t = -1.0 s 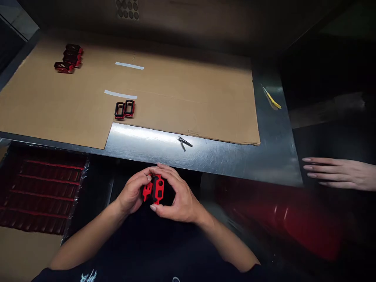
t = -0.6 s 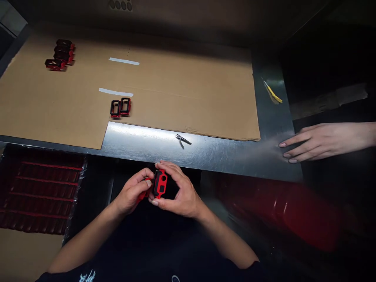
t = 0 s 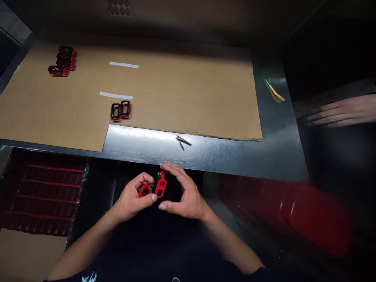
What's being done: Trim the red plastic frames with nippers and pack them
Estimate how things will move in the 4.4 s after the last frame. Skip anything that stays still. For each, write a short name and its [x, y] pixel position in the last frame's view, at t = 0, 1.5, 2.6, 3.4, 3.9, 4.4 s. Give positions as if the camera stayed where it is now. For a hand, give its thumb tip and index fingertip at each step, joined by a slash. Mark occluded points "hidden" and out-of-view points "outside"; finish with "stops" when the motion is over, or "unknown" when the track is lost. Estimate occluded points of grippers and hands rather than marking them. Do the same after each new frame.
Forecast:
red and black plastic frame: [160, 186] [153, 185] [158, 190] [160, 192] [152, 196] [151, 196]
red and black plastic frame: [145, 190] [141, 196] [144, 197] [148, 197] [141, 200] [140, 199]
left hand: [156, 195]/[151, 187] [157, 201]/[150, 166] [153, 193]/[138, 189] [160, 203]/[155, 170] [157, 207]/[149, 180] [157, 212]/[145, 175]
right hand: [160, 203]/[162, 168] [156, 200]/[154, 197] [157, 198]/[155, 188] [158, 191]/[160, 188] [160, 198]/[151, 193] [158, 196]/[151, 196]

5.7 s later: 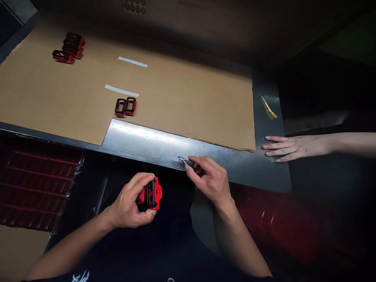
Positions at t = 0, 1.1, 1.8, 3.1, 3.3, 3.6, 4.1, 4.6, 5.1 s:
red and black plastic frame: [154, 193] [162, 200] [160, 200] [148, 195] [148, 196] [150, 195] [149, 191] [154, 187] [164, 182]
red and black plastic frame: [142, 197] [148, 203] [146, 203] [137, 198] [136, 199] [139, 198] [140, 195] [141, 194] [141, 191]
small metal nippers: [189, 163] [175, 208] [172, 210] [182, 147] stops
left hand: [153, 205]/[156, 175] [159, 210]/[165, 182] [159, 211]/[163, 183] [154, 212]/[145, 181] [154, 211]/[145, 182] [155, 210]/[146, 177] [158, 211]/[146, 173] [156, 206]/[145, 171] [151, 201]/[151, 180]
right hand: [188, 167]/[187, 159] [171, 218]/[168, 216] [170, 217]/[165, 214] [182, 151]/[182, 150] [182, 155]/[183, 153] [157, 209]/[151, 199] [154, 214]/[149, 199] [159, 200]/[156, 189] [173, 180]/[169, 171]

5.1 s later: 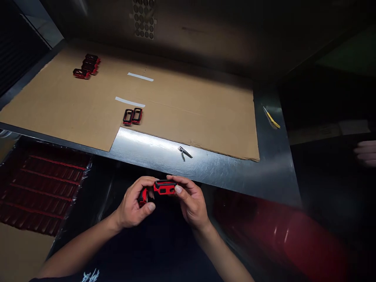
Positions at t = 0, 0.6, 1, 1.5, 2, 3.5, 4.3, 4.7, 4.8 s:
red and black plastic frame: [166, 188] [123, 201] [36, 259] [47, 250] stops
red and black plastic frame: [144, 197] [110, 209] [69, 227] [21, 249] [162, 181] [157, 197] [159, 188] stops
left hand: [153, 207]/[154, 187] [113, 213]/[123, 200] [41, 253]/[39, 254] [38, 238]/[36, 242] [158, 172]/[166, 165] [148, 207]/[166, 180] [160, 204]/[159, 170] [160, 201]/[160, 172] [158, 200]/[160, 172]
right hand: [174, 186]/[171, 178] [131, 203]/[126, 185] [131, 199]/[128, 193] [135, 198]/[131, 193] [157, 195]/[166, 177] [167, 197]/[159, 202] [159, 205]/[157, 202] [159, 205]/[155, 203] [163, 201]/[158, 197]

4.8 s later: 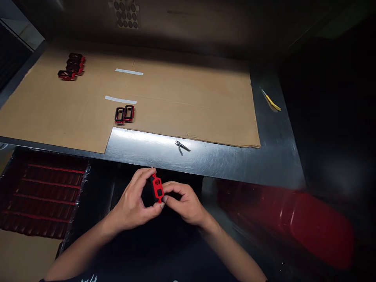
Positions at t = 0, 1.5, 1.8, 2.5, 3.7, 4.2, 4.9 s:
red and black plastic frame: [157, 188] [162, 194] [160, 194] [149, 192] [156, 197] [145, 197] [155, 201]
small metal nippers: [182, 146] [182, 146] [182, 146] [182, 147] [166, 197] [170, 185] [172, 199]
left hand: [158, 198]/[157, 170] [168, 212]/[144, 173] [165, 206]/[148, 167] [155, 209]/[149, 172] [155, 214]/[158, 183] [141, 215]/[150, 181] [158, 219]/[158, 183]
right hand: [163, 198]/[157, 195] [166, 187]/[157, 183] [163, 185]/[159, 184] [176, 151]/[181, 145] [163, 204]/[161, 198] [169, 189]/[175, 194] [174, 207]/[175, 203]

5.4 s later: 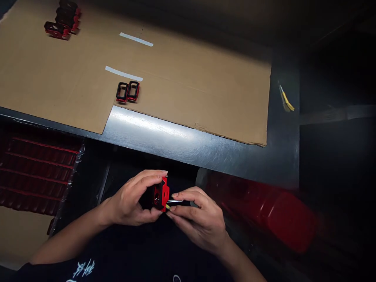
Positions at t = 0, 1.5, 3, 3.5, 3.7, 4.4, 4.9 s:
red and black plastic frame: [162, 194] [144, 187] [155, 198] [156, 200] stops
small metal nippers: [177, 203] [190, 148] [195, 135] stops
left hand: [161, 208]/[166, 179] [148, 209]/[141, 173] [156, 205]/[157, 189] [158, 207]/[159, 191] [158, 207]/[159, 194] stops
right hand: [172, 211]/[171, 211] [189, 155]/[190, 155] [159, 192]/[154, 195] [164, 197]/[156, 203] [164, 197]/[157, 203] [162, 200]/[155, 202] [161, 198]/[165, 209]

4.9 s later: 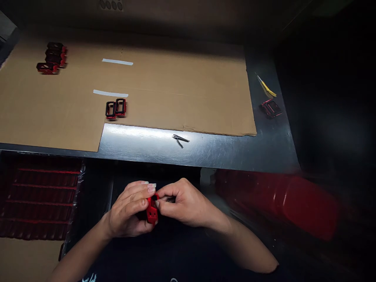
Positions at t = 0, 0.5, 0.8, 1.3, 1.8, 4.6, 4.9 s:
pair of red and black plastic frames: [271, 108] [271, 108] [271, 108] [271, 108] [271, 108] [271, 108] [275, 100]
left hand: [155, 214]/[151, 201] [156, 215]/[151, 202] [156, 216]/[151, 200] [155, 218]/[150, 198] [156, 222]/[147, 194] unknown
right hand: [157, 205]/[163, 215] [157, 205]/[160, 215] [158, 204]/[160, 215] [163, 205]/[154, 215] [164, 205]/[151, 208] [271, 113]/[297, 102] [270, 104]/[280, 94]

